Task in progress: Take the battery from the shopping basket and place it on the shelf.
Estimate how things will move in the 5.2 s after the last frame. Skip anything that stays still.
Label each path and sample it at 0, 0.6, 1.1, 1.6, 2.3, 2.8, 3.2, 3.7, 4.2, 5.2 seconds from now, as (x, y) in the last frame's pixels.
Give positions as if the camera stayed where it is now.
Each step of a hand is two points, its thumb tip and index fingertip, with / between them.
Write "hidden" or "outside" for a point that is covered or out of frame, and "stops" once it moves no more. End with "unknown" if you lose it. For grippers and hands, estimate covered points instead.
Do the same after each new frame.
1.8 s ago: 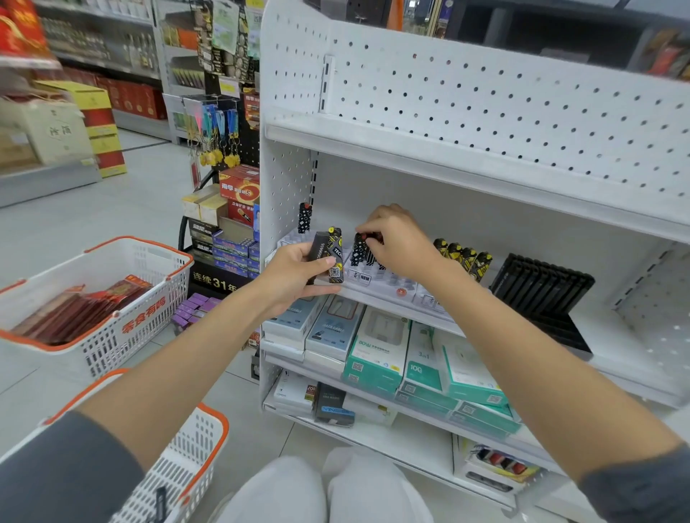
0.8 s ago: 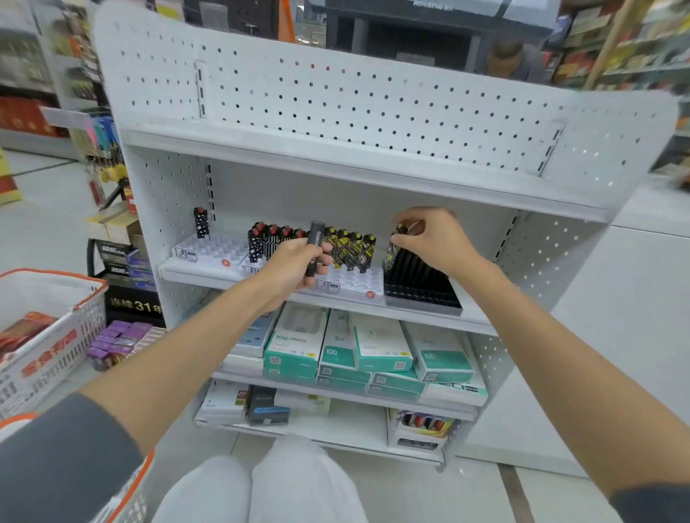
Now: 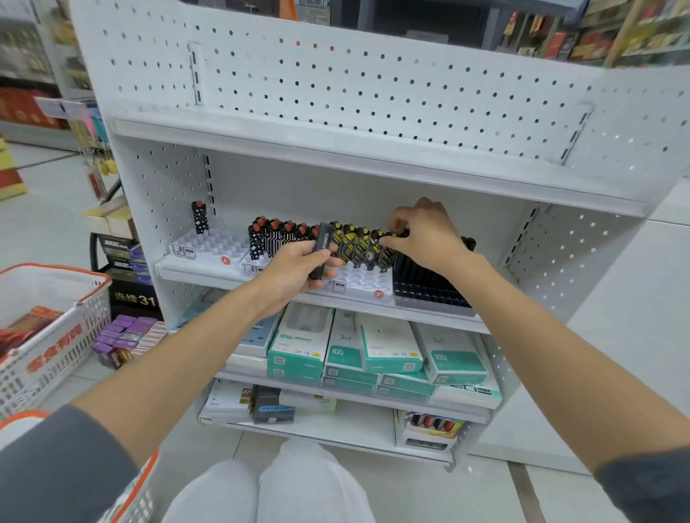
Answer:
slim black battery pack: (320, 250) (314, 238) (310, 240) (404, 253) (459, 260) (452, 256) (448, 256) hidden hidden hidden
left hand: (325, 254)/(335, 251) (314, 247)/(309, 232) (289, 242)/(299, 227) (393, 253)/(391, 242) (401, 277)/(400, 265) (397, 275)/(397, 263) (395, 272)/(394, 261) (348, 284)/(339, 282) (20, 508)/(17, 505) outside
right hand: (378, 236)/(389, 228) (340, 236)/(308, 210) (316, 257)/(303, 239) (400, 270)/(396, 262) (440, 265)/(452, 251) (441, 266)/(452, 233) (442, 266)/(446, 236) (400, 276)/(399, 265) (141, 440)/(136, 442) outside

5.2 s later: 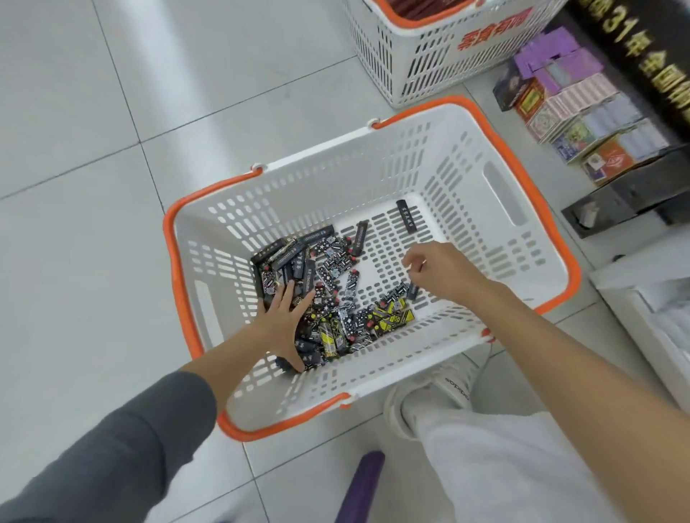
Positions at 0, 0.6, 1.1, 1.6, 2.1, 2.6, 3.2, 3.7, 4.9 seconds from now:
slim black battery pack: hidden hidden hidden (361, 277) outside hidden hidden hidden hidden
red-capped white-dotted battery pack: hidden hidden hidden (347, 230) outside hidden hidden hidden hidden
left hand: (303, 372)/(312, 289) (319, 315)/(315, 273) (333, 305)/(331, 287) (360, 245)/(351, 251) outside unknown
right hand: (416, 272)/(405, 266) (420, 267)/(412, 263) (423, 265)/(414, 263) (437, 257)/(429, 256) outside unknown

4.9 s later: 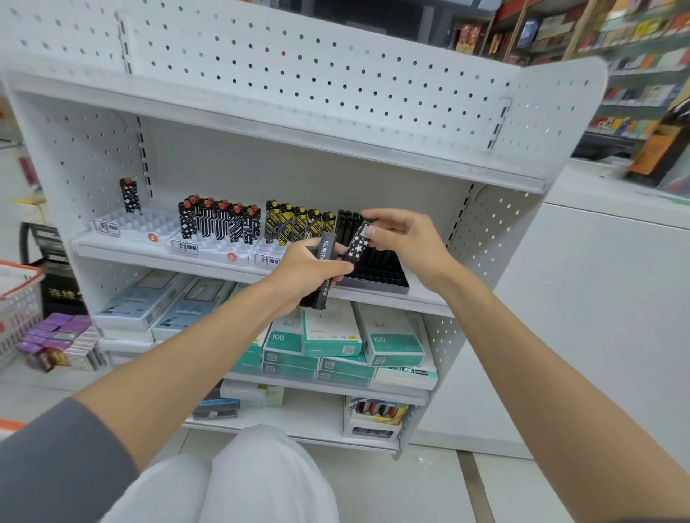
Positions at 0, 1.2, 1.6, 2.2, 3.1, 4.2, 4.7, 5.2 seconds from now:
red-capped white-dotted battery pack: (358, 244) (208, 212) (202, 219) (198, 216) hidden hidden hidden hidden
slim black battery pack: hidden (125, 235) (109, 231) (109, 218) (381, 235) (398, 241) hidden hidden
slim black battery pack: hidden hidden hidden hidden (317, 235) (332, 227) (352, 239) (348, 227)
slim black battery pack: hidden hidden hidden hidden (326, 278) (338, 261) (333, 261) (332, 255)
left hand: (354, 268)/(345, 257) (160, 235)/(159, 233) (148, 232)/(145, 226) (149, 209)/(144, 206) (341, 226)/(336, 240) (335, 221)/(342, 212) (356, 238)/(353, 235) (350, 224)/(342, 215)
right hand: (368, 233)/(362, 216) (207, 206)/(207, 196) (204, 213)/(205, 201) (210, 206)/(196, 189) (399, 216)/(398, 210) (394, 245)/(398, 218) (386, 222)/(380, 206) (361, 254)/(364, 234)

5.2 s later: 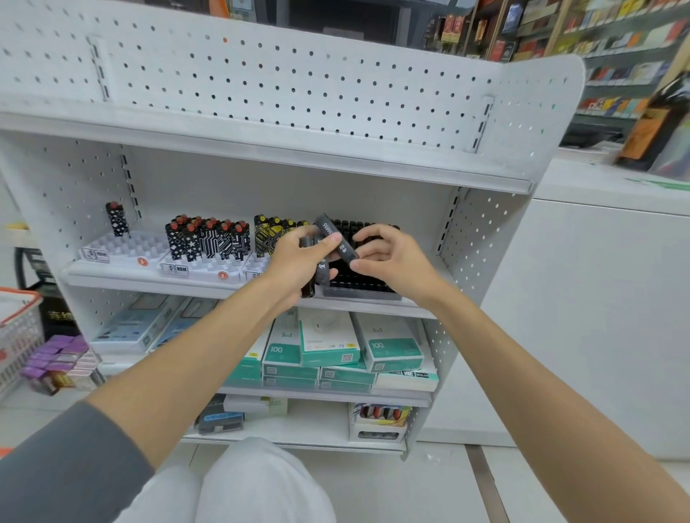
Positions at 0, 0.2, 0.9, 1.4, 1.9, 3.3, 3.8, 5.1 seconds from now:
slim black battery pack: (336, 238) (348, 242) (399, 263) (403, 245) (406, 244) (402, 245) hidden hidden
slim black battery pack: (322, 267) (323, 272) (323, 256) (319, 255) (320, 252) (333, 255) stops
slim black battery pack: (307, 283) (309, 285) (312, 284) (306, 287) (308, 289) (310, 291) (308, 288) (285, 258)
left hand: (338, 236)/(330, 226) (343, 240)/(321, 212) (330, 237)/(339, 235) (326, 236)/(335, 232) (327, 253)/(335, 244) (334, 256)/(335, 249) (336, 256)/(339, 249) (286, 251)/(289, 233)
right hand: (351, 265)/(354, 244) (374, 249)/(364, 241) (396, 252)/(394, 238) (403, 242)/(405, 218) (400, 238)/(413, 223) (392, 254)/(396, 231) (343, 237)/(340, 213) (331, 245)/(335, 219)

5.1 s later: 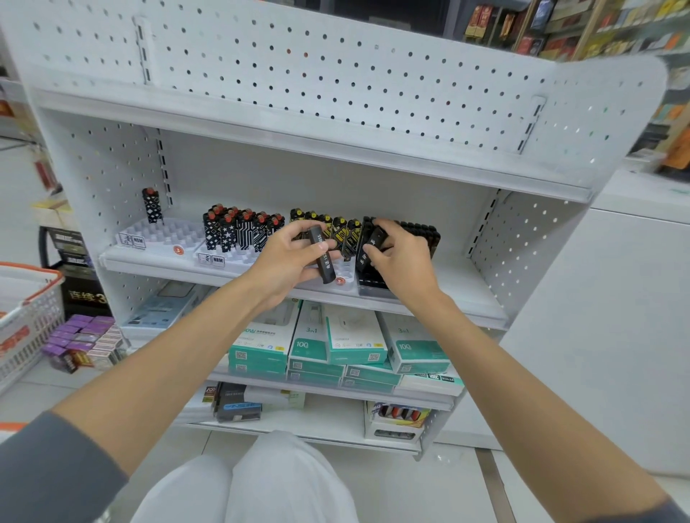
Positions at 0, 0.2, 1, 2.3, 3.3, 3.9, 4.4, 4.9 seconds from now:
slim black battery pack: (322, 254) (318, 254) (355, 247) (377, 249) hidden hidden hidden hidden
left hand: (325, 247)/(327, 229) (321, 245)/(324, 227) (350, 246)/(339, 236) (346, 261)/(344, 249) outside outside outside outside
right hand: (368, 243)/(373, 217) (377, 247)/(378, 218) (381, 259)/(379, 231) (383, 249)/(377, 224) (78, 450)/(79, 441) outside outside outside

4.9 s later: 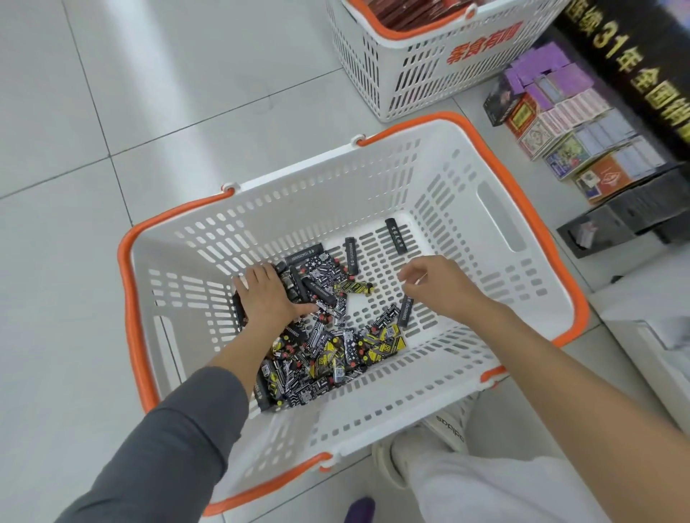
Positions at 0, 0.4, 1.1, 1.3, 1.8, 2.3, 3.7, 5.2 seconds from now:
bunch of slim battery packs: (270, 287) (304, 281) (332, 265) (363, 248) hidden hidden hidden hidden
left hand: (318, 304)/(261, 263) (327, 292)/(284, 271) (348, 273)/(343, 270) (385, 253)/(381, 245) unknown
right hand: (405, 282)/(398, 280) (408, 281)/(400, 280) (416, 276)/(406, 276) (435, 267)/(428, 257) unknown

